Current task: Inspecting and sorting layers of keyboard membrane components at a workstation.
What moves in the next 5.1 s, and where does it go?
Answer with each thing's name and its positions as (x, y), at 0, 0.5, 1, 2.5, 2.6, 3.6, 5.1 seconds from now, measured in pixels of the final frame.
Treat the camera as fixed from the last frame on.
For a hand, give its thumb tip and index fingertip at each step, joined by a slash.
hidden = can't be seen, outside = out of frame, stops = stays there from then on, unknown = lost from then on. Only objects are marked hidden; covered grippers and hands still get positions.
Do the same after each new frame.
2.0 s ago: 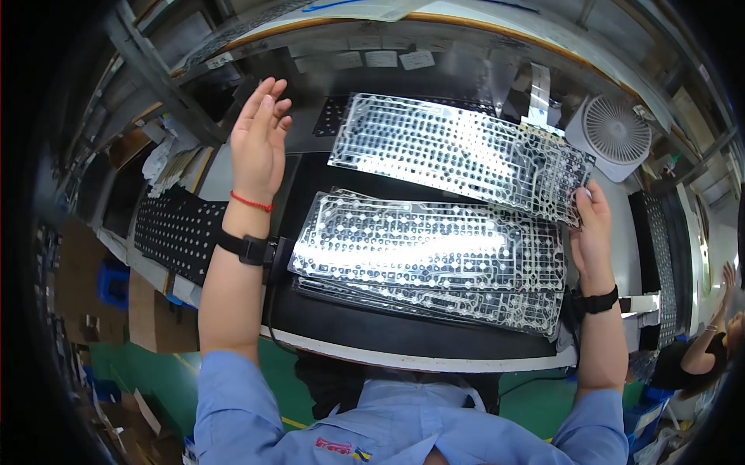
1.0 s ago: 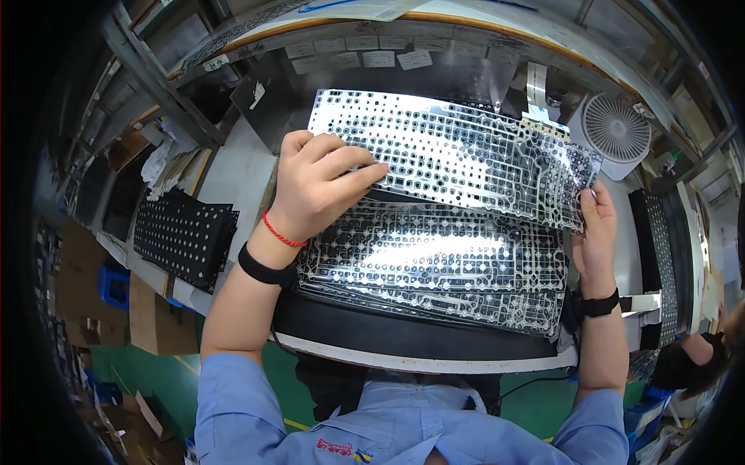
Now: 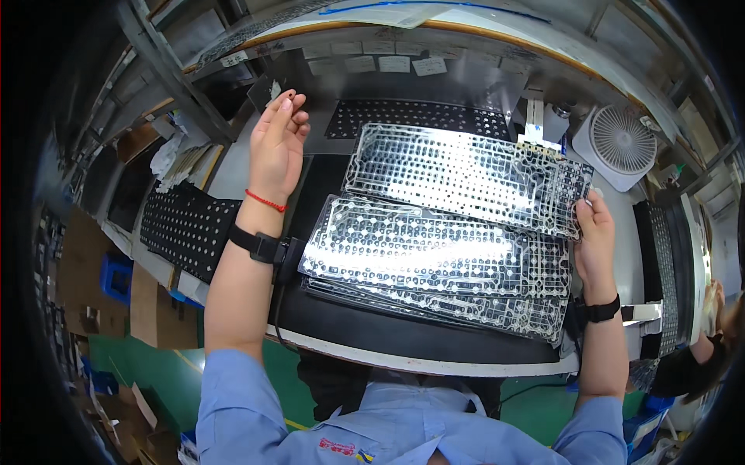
keyboard membrane sheet with black backing: (471, 177) (471, 174) (473, 174) (432, 121) (432, 121) (432, 121) hidden
keyboard membrane sheet with black backing: (438, 250) (438, 250) (438, 250) (460, 234) (460, 231) (466, 171) (445, 125)
left hand: (285, 105)/(292, 92) (178, 152)/(182, 133) (317, 119)/(333, 117) (342, 144)/(357, 146) (349, 151)/(364, 151) (342, 138)/(350, 139) (335, 136)/(347, 136)
right hand: (580, 202)/(574, 188) (580, 201)/(573, 187) (583, 199)/(575, 188) (564, 209)/(558, 208) (567, 208)/(560, 207) (580, 200)/(569, 200) (558, 221)/(560, 202)

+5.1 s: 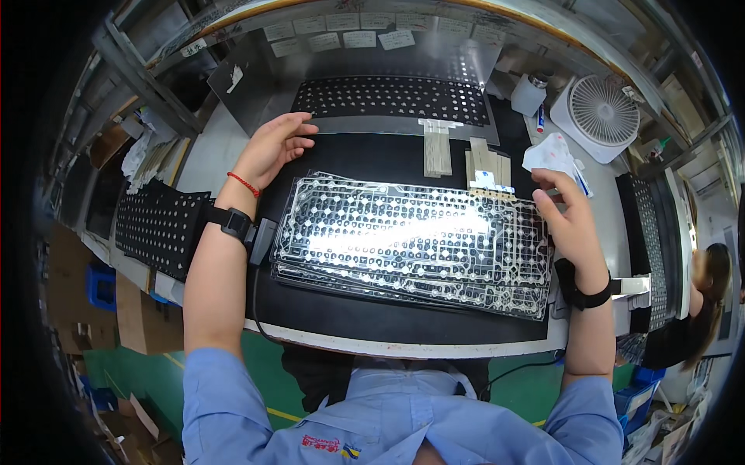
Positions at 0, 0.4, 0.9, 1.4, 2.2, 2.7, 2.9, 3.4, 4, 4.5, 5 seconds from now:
keyboard membrane sheet with black backing: (413, 234) (419, 224) (430, 169) (439, 132) (432, 144) (421, 146) (422, 153) (419, 144) (432, 138) (440, 129) (413, 134)
left hand: (298, 117)/(310, 116) (306, 120)/(323, 124) (317, 124)/(326, 127) (301, 114)/(309, 122) (304, 119)/(312, 125) (303, 121)/(309, 125) (303, 124)/(309, 130) (302, 120)/(310, 122) (298, 114)/(308, 115) (297, 112)/(307, 114) (291, 107)/(302, 109)
right hand: (538, 193)/(538, 173) (537, 190)/(529, 190) (567, 167)/(554, 164) (568, 171)/(555, 172) (549, 179)/(545, 160) (565, 172)/(560, 159) (571, 172)/(567, 159) (557, 174)/(544, 170) (552, 175)/(545, 167) (560, 176)/(561, 167) (580, 172)/(583, 163)

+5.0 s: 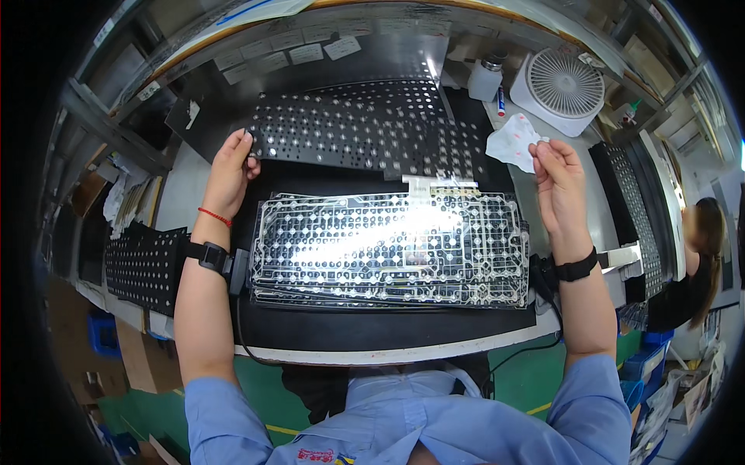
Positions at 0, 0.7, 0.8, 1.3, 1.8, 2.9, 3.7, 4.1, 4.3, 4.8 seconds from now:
keyboard membrane sheet with black backing: (367, 139) (348, 102) stops
keyboard membrane sheet with black backing: (390, 239) (390, 239) (390, 239) (390, 239) (390, 198) (387, 145) (391, 167) (394, 175) (395, 177) (390, 174)
left hand: (247, 133)/(258, 133) (246, 136)/(260, 133) (249, 139)/(261, 135) (253, 141)/(267, 138) (272, 151)/(288, 146) (261, 141)/(272, 143) (270, 145)/(280, 145) stops
right hand: (545, 149)/(548, 139) (738, 265)/(731, 281) unknown

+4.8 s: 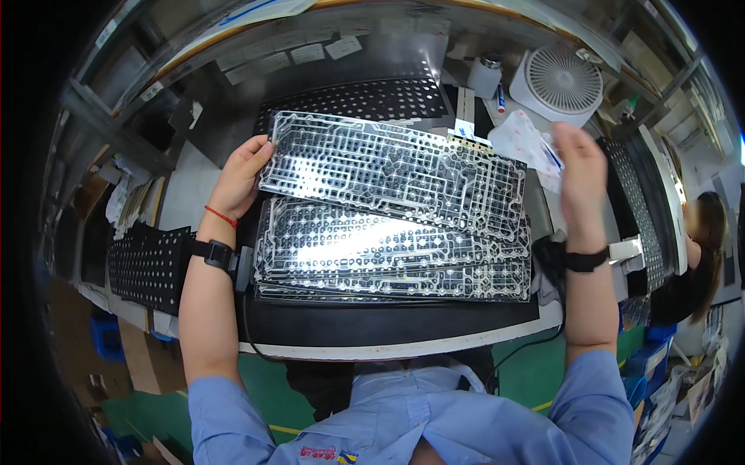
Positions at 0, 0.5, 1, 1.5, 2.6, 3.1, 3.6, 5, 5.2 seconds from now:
keyboard membrane sheet with black backing: (393, 171) (390, 162) (385, 127) (390, 163) (345, 104) (345, 104) (345, 104) hidden hidden
keyboard membrane sheet with black backing: (392, 238) (392, 238) (392, 238) (392, 238) (400, 205) (393, 193) (398, 175) (342, 103) (342, 103)
left hand: (270, 144)/(281, 143) (268, 141)/(280, 141) (259, 137)/(270, 134) (262, 137)/(273, 125) (276, 147)/(293, 144) (277, 146)/(288, 151) (281, 151)/(290, 155) (242, 133)/(254, 138) (243, 135)/(258, 136)

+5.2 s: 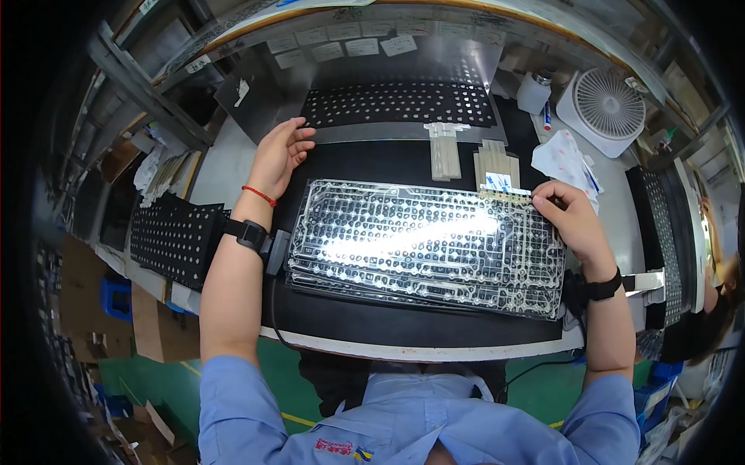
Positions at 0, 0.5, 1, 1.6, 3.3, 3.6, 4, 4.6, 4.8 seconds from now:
keyboard membrane sheet with black backing: (426, 234) (443, 191) (441, 159) (450, 145) (406, 98) (406, 98) (406, 98) (406, 98) hidden
keyboard membrane sheet with black backing: hidden (431, 244) (431, 244) (431, 244) (444, 194) (443, 156) (452, 137) (440, 148) (401, 101)
left hand: (291, 119)/(305, 122) (322, 131)/(337, 139) (308, 122)/(317, 125) (289, 111)/(306, 116) (329, 138)/(338, 141) (317, 127)/(325, 129) (302, 121)/(315, 124) (306, 124)/(315, 132) (294, 120)/(304, 123)
right hand: (539, 198)/(536, 199) (567, 174)/(562, 180) (566, 173)/(556, 177) (590, 170)/(578, 167) (547, 189)/(546, 196) (560, 176)/(552, 182) (576, 170)/(564, 174) (569, 176)/(570, 151) (561, 178)/(558, 161)

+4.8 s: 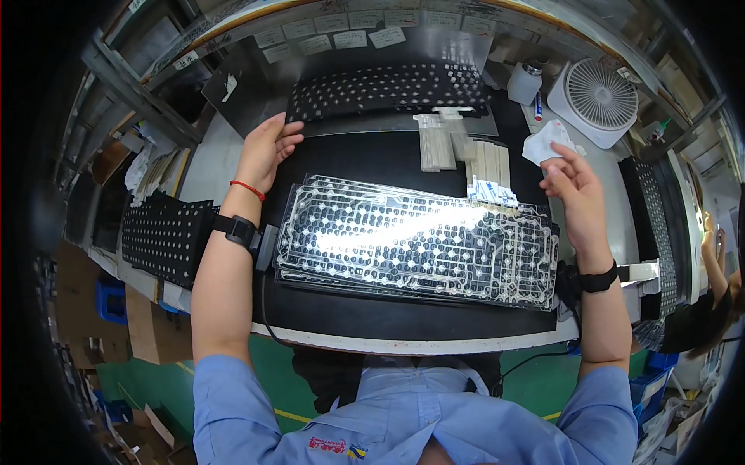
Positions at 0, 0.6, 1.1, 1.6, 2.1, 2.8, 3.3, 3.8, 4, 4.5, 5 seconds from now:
keyboard membrane sheet with black backing: (417, 236) (426, 206) (427, 190) (427, 140) (436, 151) (388, 89) (388, 89) (388, 89) (388, 89) (388, 89) hidden
keyboard membrane sheet with black backing: hidden hidden (415, 241) (415, 241) (415, 241) (415, 241) (428, 176) (428, 146) (432, 143) (435, 141) (391, 92)
left hand: (280, 115)/(290, 117) (312, 127)/(328, 132) (314, 127)/(325, 131) (300, 119)/(310, 120) (294, 114)/(311, 112) (276, 112)/(286, 113) (310, 129)/(320, 136) (295, 117)/(304, 119) (293, 117)/(303, 122) (302, 117)/(312, 120) (281, 113)/(290, 111)
right hand: (551, 167)/(548, 150) (533, 187)/(532, 186) (538, 180)/(534, 175) (555, 164)/(544, 166) (567, 160)/(563, 148) (549, 168)/(542, 164) (548, 167)/(543, 171) (561, 159)/(548, 163) (566, 160)/(553, 164) (560, 167)/(564, 140) (546, 178)/(543, 162)

